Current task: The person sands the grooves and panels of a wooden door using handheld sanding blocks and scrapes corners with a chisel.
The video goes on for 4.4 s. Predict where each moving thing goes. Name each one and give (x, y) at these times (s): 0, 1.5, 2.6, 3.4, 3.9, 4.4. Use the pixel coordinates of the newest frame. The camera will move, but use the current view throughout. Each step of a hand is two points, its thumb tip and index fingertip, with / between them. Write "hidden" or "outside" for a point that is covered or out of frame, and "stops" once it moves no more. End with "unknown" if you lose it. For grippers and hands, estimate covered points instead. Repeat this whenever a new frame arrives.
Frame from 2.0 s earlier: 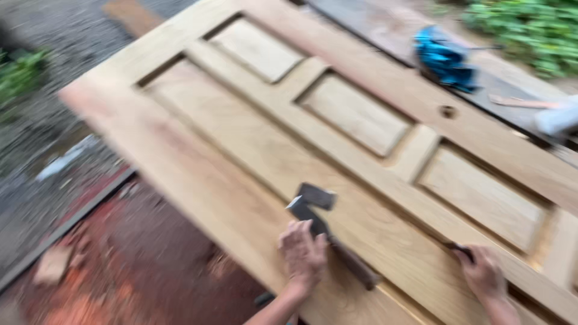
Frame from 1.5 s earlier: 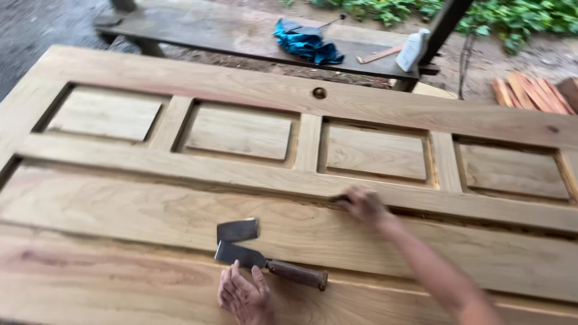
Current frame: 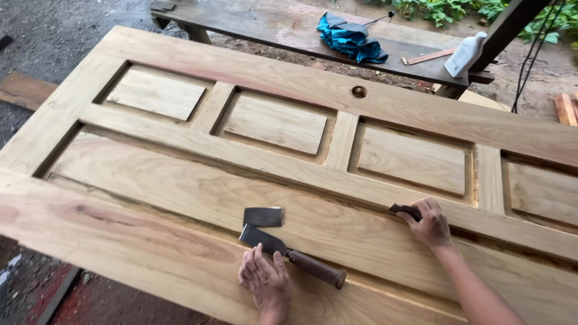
left hand: (278, 255)/(259, 245) (192, 213)/(171, 217) stops

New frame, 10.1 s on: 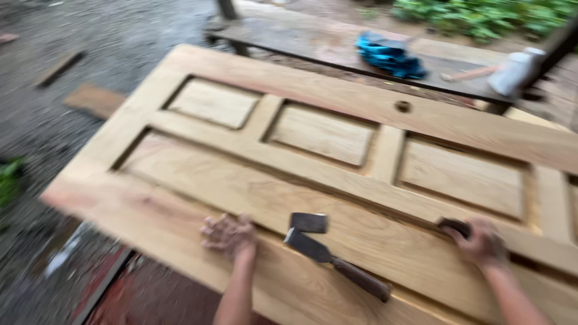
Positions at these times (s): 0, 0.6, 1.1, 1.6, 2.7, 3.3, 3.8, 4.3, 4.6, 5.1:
dark brown sanding block: (454, 227) (459, 228) (459, 229) (455, 228) (426, 219) (400, 216) (438, 231) (478, 242) (477, 243) (464, 237)
right hand: (448, 228)/(466, 229) (451, 232)/(470, 228) (449, 230)/(469, 225) (447, 232)/(467, 229) (416, 222)/(426, 214) (398, 214)/(401, 211) (433, 228)/(432, 227) (477, 244)/(486, 241) (468, 245)/(486, 242) (455, 237)/(472, 234)

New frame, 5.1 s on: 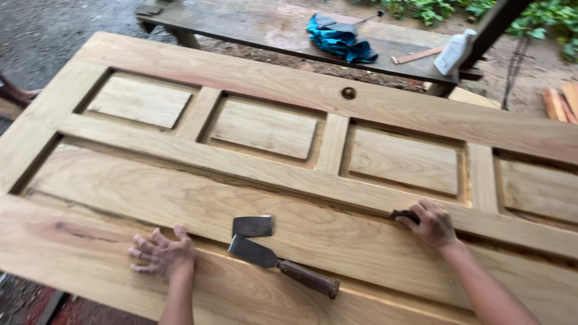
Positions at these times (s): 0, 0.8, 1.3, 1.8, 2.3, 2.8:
dark brown sanding block: (406, 216) (406, 214) (407, 215) (409, 217) (371, 211) (376, 211)
right hand: (397, 217)/(412, 212) (397, 218)/(415, 211) (397, 218)/(415, 210) (402, 222)/(417, 215) (370, 216)/(378, 213) (372, 211)/(376, 207)

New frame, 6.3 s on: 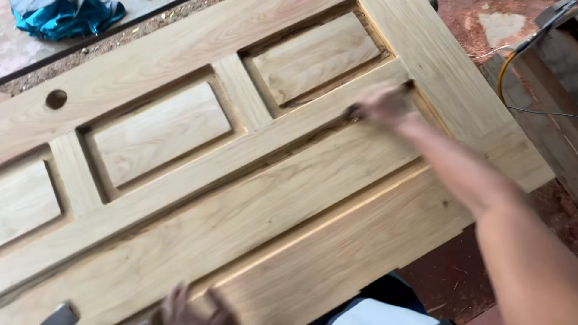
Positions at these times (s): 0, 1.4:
dark brown sanding block: (356, 113) (324, 127)
left hand: (229, 268)/(212, 265) (331, 124)/(325, 120)
right hand: (353, 104)/(363, 105) (484, 73)/(478, 93)

